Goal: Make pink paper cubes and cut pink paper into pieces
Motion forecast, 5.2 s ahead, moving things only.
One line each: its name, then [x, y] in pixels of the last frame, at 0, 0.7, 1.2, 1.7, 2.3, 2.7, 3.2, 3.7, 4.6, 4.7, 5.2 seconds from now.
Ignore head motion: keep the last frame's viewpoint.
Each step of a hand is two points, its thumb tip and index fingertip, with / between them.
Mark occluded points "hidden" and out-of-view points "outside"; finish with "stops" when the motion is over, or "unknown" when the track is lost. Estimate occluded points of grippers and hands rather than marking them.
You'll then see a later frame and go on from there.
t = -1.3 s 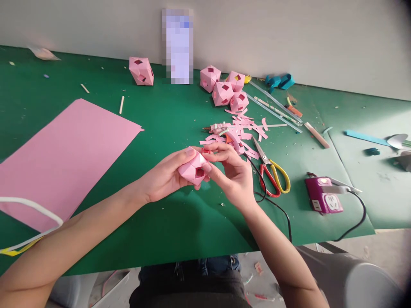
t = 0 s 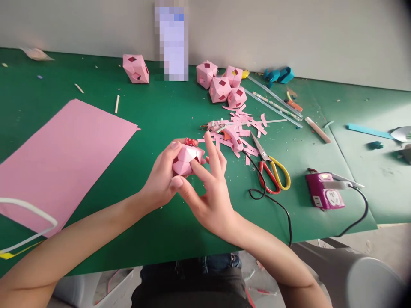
pink paper cube: [187, 160] [178, 167] [180, 165] [183, 167] [182, 167] [181, 169] [181, 168] [185, 166] [185, 158] stops
left hand: [182, 139]/[192, 145] [183, 168]/[186, 150] [189, 173]/[182, 167] [194, 183]/[187, 174] [195, 187]/[190, 175] [192, 191]/[184, 184] [192, 183]/[192, 176] [189, 193]/[200, 176] [191, 176]/[200, 154] [188, 181]/[198, 147] [188, 175]/[194, 165]
right hand: [166, 183]/[181, 180] [184, 184]/[173, 173] [190, 177]/[187, 182] [193, 175]/[175, 175] [193, 180]/[174, 178] [192, 182]/[177, 180] [194, 179]/[187, 182] [195, 176]/[187, 180] [191, 177]/[198, 156] [194, 176]/[205, 151] [197, 174]/[199, 162]

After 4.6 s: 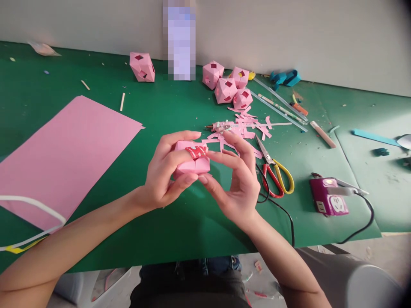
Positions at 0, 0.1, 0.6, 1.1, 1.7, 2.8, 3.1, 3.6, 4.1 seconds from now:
pink paper cube: [192, 159] [193, 159] [191, 156] [196, 163] [198, 165] [200, 157] [201, 157] [191, 151] [199, 170]
left hand: [197, 178]/[207, 156] [194, 182]/[206, 149] [195, 177]/[200, 167] [204, 179]/[204, 182] [204, 178]/[206, 184] [203, 169]/[211, 153] [210, 181]/[215, 138] [192, 161]/[204, 127] [198, 177]/[224, 163]
right hand: [197, 178]/[205, 158] [200, 177]/[212, 153] [204, 176]/[205, 164] [203, 182]/[201, 180] [205, 183]/[203, 180] [206, 164]/[201, 170] [206, 167]/[200, 171] [225, 163]/[218, 160] [212, 172]/[203, 180]

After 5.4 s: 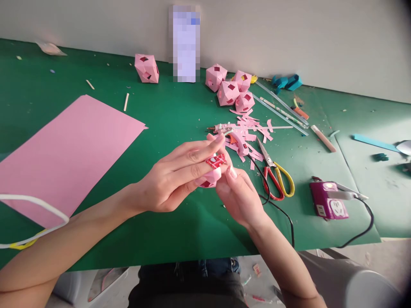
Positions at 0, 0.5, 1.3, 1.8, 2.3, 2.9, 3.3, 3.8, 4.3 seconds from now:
pink paper cube: [209, 171] [208, 164] [205, 155] [203, 158] [204, 162] [203, 161] [211, 155] stops
left hand: [203, 180]/[237, 162] [207, 178]/[228, 154] [200, 166]/[209, 147] [203, 160]/[203, 145] [203, 160]/[206, 147] [203, 159]/[205, 143] [202, 168]/[213, 149] [204, 170]/[213, 157] [200, 166]/[209, 148]
right hand: [223, 172]/[201, 182] [216, 172]/[208, 178] [211, 175]/[218, 160] [212, 174]/[214, 160] [206, 174]/[210, 153] [204, 176]/[206, 157] [209, 172]/[214, 149] [209, 173]/[220, 153] [211, 176]/[219, 149]

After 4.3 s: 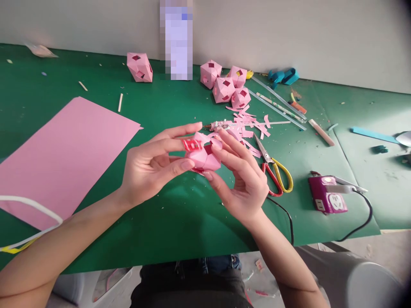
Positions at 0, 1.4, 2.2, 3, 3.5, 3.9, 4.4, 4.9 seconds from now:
pink paper cube: [204, 152] [199, 153] [198, 148] [199, 153] [180, 115] [190, 92] [195, 89] [195, 89]
left hand: [194, 164]/[201, 146] [203, 170]/[194, 129] [193, 148]/[195, 128] [199, 167]/[198, 153] [184, 118]/[177, 106] [191, 86]/[186, 81] [185, 76]/[181, 75] unknown
right hand: [206, 174]/[211, 146] [196, 175]/[217, 142] [205, 163]/[211, 138] [201, 169]/[202, 157] unknown

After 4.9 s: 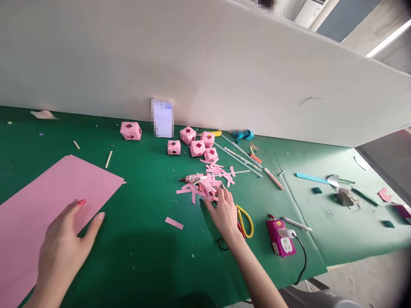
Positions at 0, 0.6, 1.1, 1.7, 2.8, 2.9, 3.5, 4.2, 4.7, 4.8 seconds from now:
pink hot glue gun: [202, 181] [200, 192] [230, 187] [229, 184] [224, 182] [224, 182] [220, 185] [218, 187] [239, 174] [244, 167]
right hand: [207, 195]/[211, 189] [205, 202]/[212, 201] [233, 203]/[240, 207] [229, 201]/[236, 205] [223, 199]/[229, 204] [223, 200]/[229, 204] [220, 202]/[228, 207] [225, 197]/[228, 209] [239, 190]/[241, 196] [245, 184]/[249, 189]

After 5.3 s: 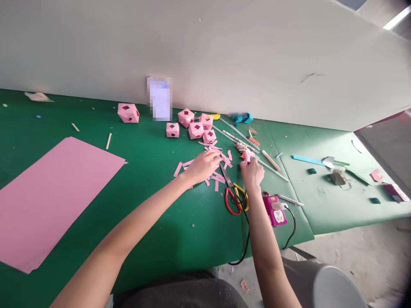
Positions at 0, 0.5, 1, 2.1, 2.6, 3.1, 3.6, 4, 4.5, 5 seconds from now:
red and yellow scissors: [232, 192] [231, 187] [239, 187] stops
pile of pink paper strips: [211, 168] [206, 166] [205, 171] [199, 174] [188, 181] [190, 181] [194, 184] [197, 195] [212, 163] [215, 163]
left hand: [216, 164]/[221, 162] [221, 164]/[222, 161] [206, 175]/[209, 173] [202, 158]/[205, 154] [171, 194]/[171, 175] [188, 202]/[170, 179] [184, 169]/[183, 156] [193, 175]/[204, 167] [196, 194]/[191, 169] [203, 202]/[192, 173]
right hand: [245, 161]/[247, 163] [224, 180]/[228, 181] [233, 178]/[237, 176] [210, 174]/[204, 166] [195, 173]/[201, 164] [200, 183]/[211, 172] [210, 195]/[220, 180] [186, 211]/[207, 183] [207, 167]/[221, 152] [205, 185]/[218, 165]

